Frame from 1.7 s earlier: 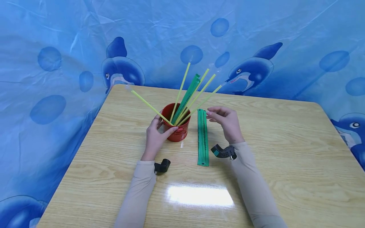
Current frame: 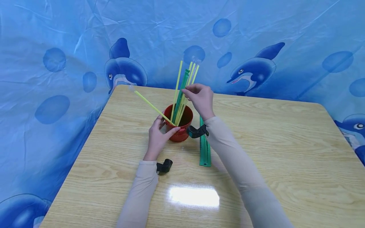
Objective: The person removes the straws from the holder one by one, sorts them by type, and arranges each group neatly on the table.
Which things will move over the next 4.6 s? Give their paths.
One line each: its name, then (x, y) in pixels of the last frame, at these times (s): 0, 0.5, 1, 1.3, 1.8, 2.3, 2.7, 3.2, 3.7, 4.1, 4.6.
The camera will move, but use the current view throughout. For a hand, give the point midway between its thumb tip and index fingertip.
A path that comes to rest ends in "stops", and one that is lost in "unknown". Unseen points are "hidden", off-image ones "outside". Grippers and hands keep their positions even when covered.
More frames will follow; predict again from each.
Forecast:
green wrapped straw: (181, 96) (178, 96) (182, 98) (185, 95) (190, 91) (196, 88) (203, 88) (208, 88) (221, 89) (232, 91) (238, 96)
right hand: (186, 89) (182, 89) (189, 87) (192, 86) (200, 81) (208, 78) (215, 77) (222, 77) (239, 77) (251, 79) (258, 85)

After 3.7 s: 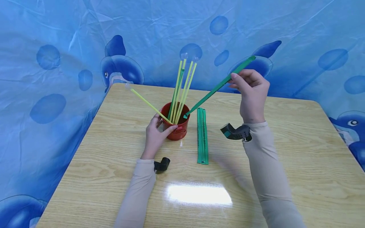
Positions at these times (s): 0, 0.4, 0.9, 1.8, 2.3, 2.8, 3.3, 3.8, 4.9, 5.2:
green wrapped straw: (219, 86) (230, 88) (236, 94) (244, 111) (241, 119) (232, 127) (224, 130) (218, 130) (211, 134) (210, 134)
right hand: (236, 75) (248, 77) (255, 83) (260, 97) (256, 104) (243, 110) (234, 111) (225, 110) (215, 114) (214, 115)

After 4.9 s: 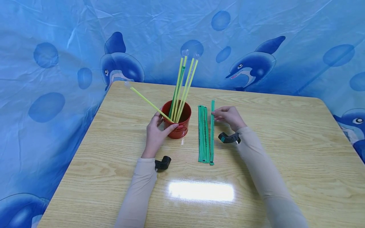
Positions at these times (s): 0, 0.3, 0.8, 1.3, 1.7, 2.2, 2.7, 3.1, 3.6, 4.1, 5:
right hand: (216, 113) (215, 113) (214, 114) (214, 115) (214, 115) (214, 116) (215, 115) (216, 113) (214, 108) (210, 102) (202, 86)

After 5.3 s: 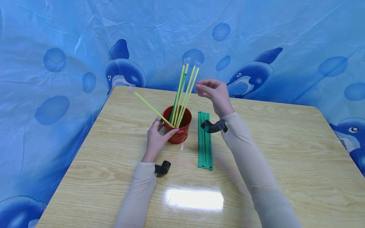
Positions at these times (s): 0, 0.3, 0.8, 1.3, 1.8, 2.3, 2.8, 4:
green wrapped straw: (179, 99) (179, 99) (179, 99) (179, 99) (178, 99) (183, 97) (189, 94) (211, 75)
right hand: (199, 85) (196, 80) (192, 74) (189, 72) (187, 74) (200, 73) (210, 65) (251, 48)

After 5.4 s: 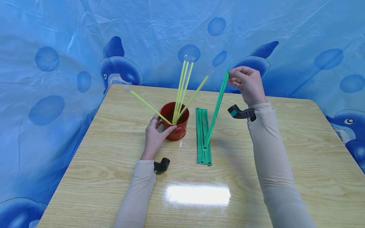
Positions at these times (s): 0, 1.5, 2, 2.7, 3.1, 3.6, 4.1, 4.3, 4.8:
green wrapped straw: (217, 109) (217, 130) (214, 132) (213, 135) stops
right hand: (232, 71) (222, 97) (217, 101) (215, 106) (215, 108) (215, 108) (216, 108) (216, 107) (218, 105)

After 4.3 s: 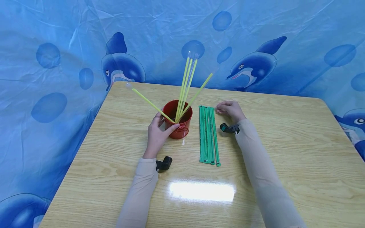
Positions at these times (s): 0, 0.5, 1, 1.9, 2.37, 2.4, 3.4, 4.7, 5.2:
yellow straw in clear wrapper: (195, 97) (195, 97) (195, 97) (195, 97) (195, 97) (195, 97) (199, 96) (227, 93) (256, 94)
right hand: (220, 106) (223, 103) (220, 100) (197, 103) (194, 103) (194, 103) (199, 100) (230, 94) (256, 95)

